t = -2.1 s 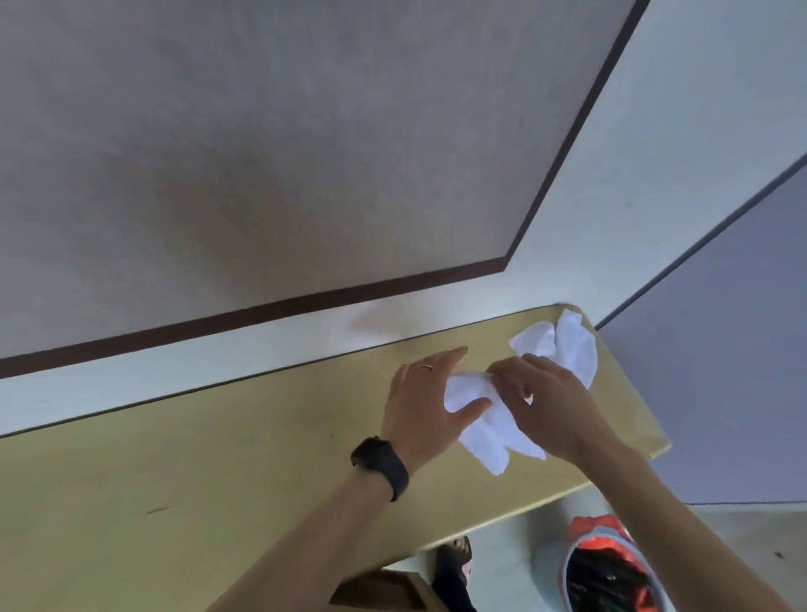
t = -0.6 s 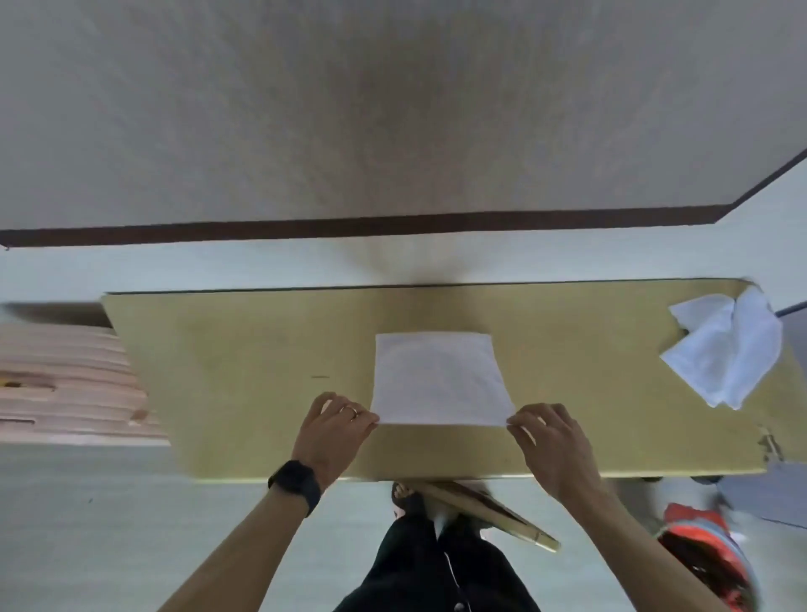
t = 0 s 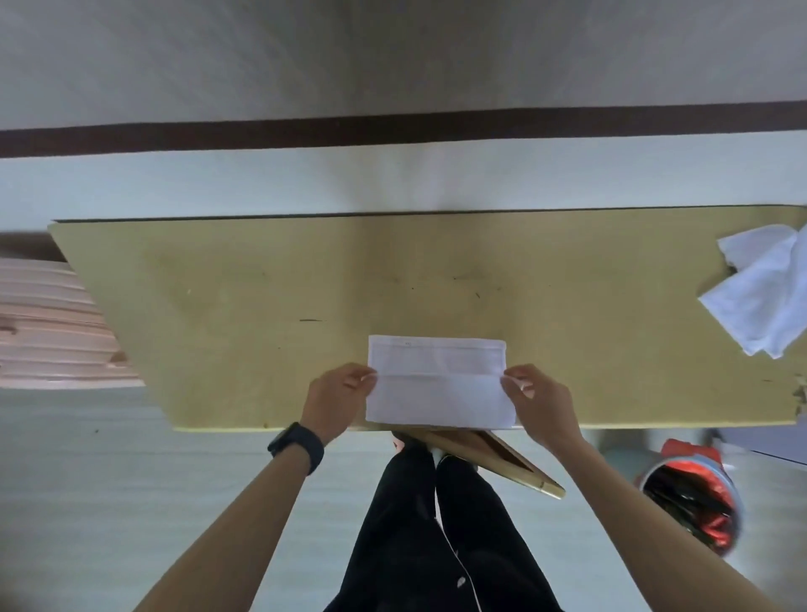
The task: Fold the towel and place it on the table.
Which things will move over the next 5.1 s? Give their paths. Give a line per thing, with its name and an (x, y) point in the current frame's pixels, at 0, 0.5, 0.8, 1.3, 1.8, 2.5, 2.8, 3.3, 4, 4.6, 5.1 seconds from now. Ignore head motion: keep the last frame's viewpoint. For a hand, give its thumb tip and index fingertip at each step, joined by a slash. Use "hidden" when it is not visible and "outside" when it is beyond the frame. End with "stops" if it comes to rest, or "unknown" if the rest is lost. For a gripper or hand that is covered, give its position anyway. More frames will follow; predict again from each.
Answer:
white square towel: (439, 384) (439, 372) (438, 372) (437, 372) (433, 323) (438, 365) (438, 365) (439, 342) (439, 328) stops
left hand: (373, 375)/(375, 375) (373, 335)/(376, 334) (372, 335)/(376, 334) (369, 338)/(371, 334) (400, 376)/(386, 379) (390, 417)/(409, 419) (396, 420)/(407, 419) (417, 378)/(411, 376) (409, 296)/(407, 311) (414, 299)/(394, 313) (419, 313)/(406, 317)
right hand: (506, 378)/(504, 376) (505, 341)/(499, 338) (502, 341)/(499, 339) (478, 378)/(480, 366) (447, 322)/(441, 289) (476, 434)/(459, 427) (471, 440)/(461, 425) (472, 377)/(468, 372) (475, 299)/(471, 309) (475, 298)/(484, 314) (464, 319)/(471, 314)

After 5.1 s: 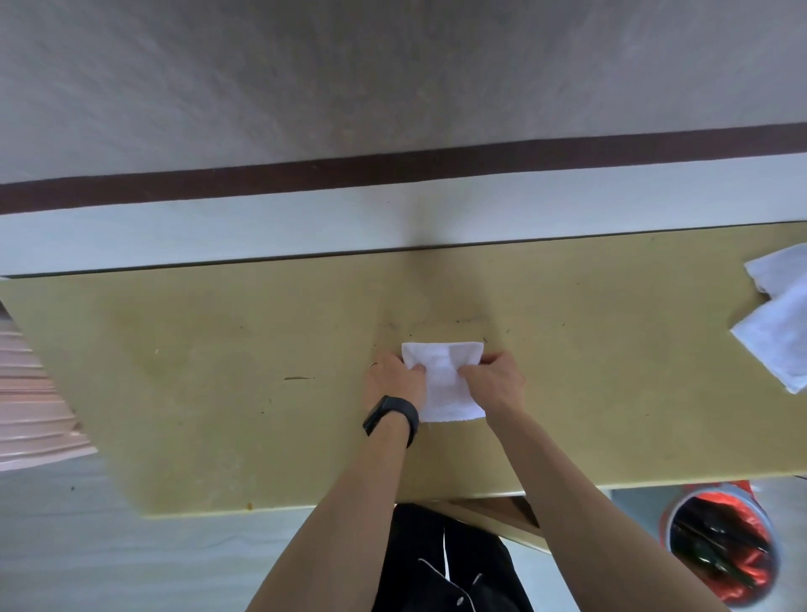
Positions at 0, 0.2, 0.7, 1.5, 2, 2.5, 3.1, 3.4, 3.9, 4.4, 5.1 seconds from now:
white square towel: (444, 381) (449, 378) (457, 315) hidden hidden hidden hidden hidden hidden hidden hidden
left hand: (420, 364)/(405, 369) (422, 365)/(411, 360) (397, 315)/(390, 309) unknown
right hand: (471, 369)/(478, 361) (472, 360)/(476, 356) (519, 310)/(522, 305) unknown

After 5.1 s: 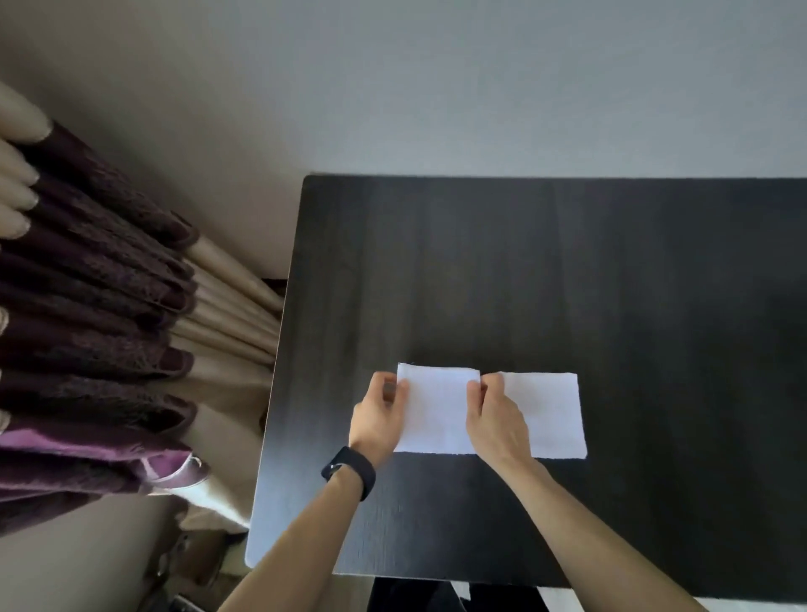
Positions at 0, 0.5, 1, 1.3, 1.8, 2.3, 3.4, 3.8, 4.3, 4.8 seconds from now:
white square towel: (438, 409) (434, 406) (430, 404) (431, 405) (472, 404) (472, 404) hidden hidden hidden hidden
left hand: (403, 377)/(401, 383) (403, 375)/(397, 380) (420, 403)/(410, 357) (423, 405)/(411, 359) (463, 409)/(453, 358) outside unknown
right hand: (473, 382)/(478, 387) (472, 376)/(479, 383) (442, 405)/(458, 374) (442, 407)/(461, 375) (542, 453)/(557, 416) outside unknown

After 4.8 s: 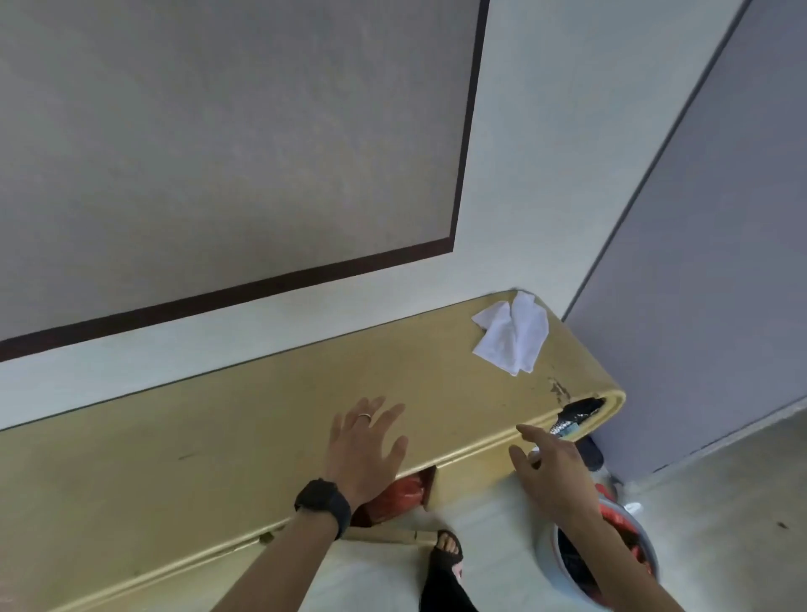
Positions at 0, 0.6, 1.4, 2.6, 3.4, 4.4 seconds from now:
white square towel: (501, 342) (501, 342) (461, 337) (215, 402) (290, 404) (308, 466)
left hand: (403, 433)/(402, 398) (432, 408)/(423, 383) (463, 297)/(453, 280) (182, 319)/(200, 314) (200, 370)/(198, 370) (238, 554)/(242, 540)
right hand: (512, 450)/(515, 429) (517, 373)/(515, 363) (471, 297)/(465, 297) (239, 387)/(258, 399) (355, 347)/(349, 348) (373, 488)/(373, 488)

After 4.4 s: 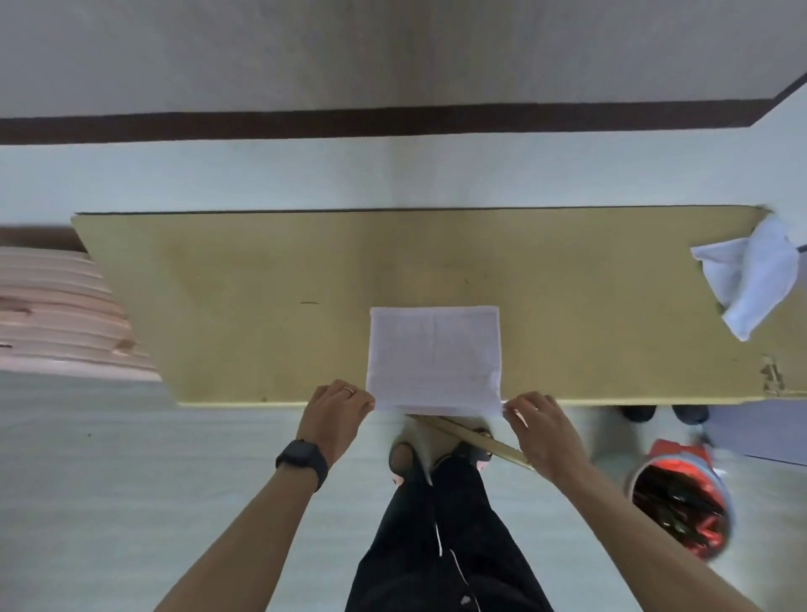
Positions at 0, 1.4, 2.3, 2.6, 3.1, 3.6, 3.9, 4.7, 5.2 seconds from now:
white square towel: (435, 360) (435, 342) (424, 322) (428, 330) (423, 354) (422, 327) (424, 328) (425, 324) (419, 328)
left hand: (360, 426)/(366, 417) (374, 311)/(374, 309) (395, 376)/(384, 376) (402, 417)/(406, 383) (390, 418)/(404, 405) (396, 305)/(394, 310) (395, 296)/(394, 305) (396, 293)/(382, 303) (414, 328)/(398, 294)
right hand: (510, 415)/(508, 414) (495, 306)/(497, 308) (436, 349)/(437, 322) (451, 414)/(448, 377) (452, 417)/(450, 402) (447, 299)/(447, 308) (453, 297)/(449, 307) (454, 292)/(465, 300) (431, 325)/(441, 294)

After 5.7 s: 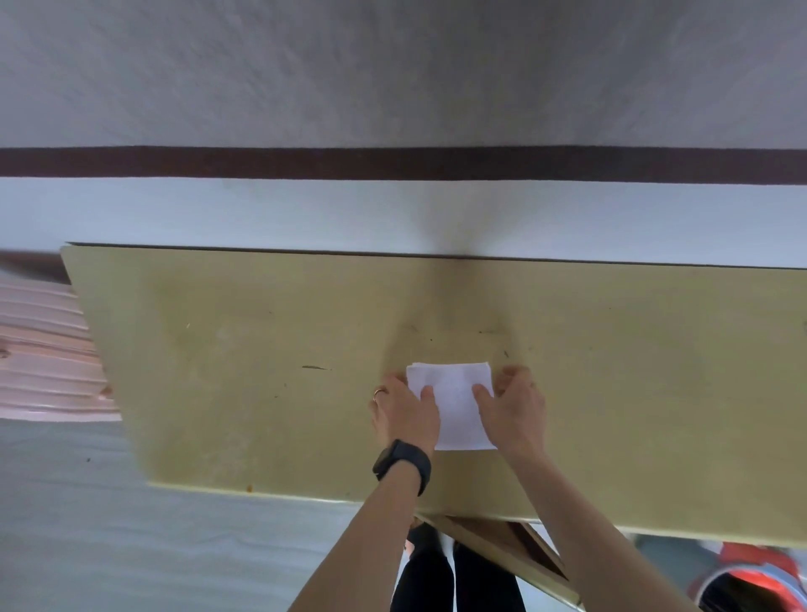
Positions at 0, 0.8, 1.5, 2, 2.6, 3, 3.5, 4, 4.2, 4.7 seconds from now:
white square towel: (453, 405) (454, 362) hidden hidden hidden hidden hidden hidden hidden hidden
left hand: (423, 385)/(401, 383) (399, 347)/(397, 345) unknown
right hand: (480, 386)/(503, 378) (515, 342)/(518, 338) unknown

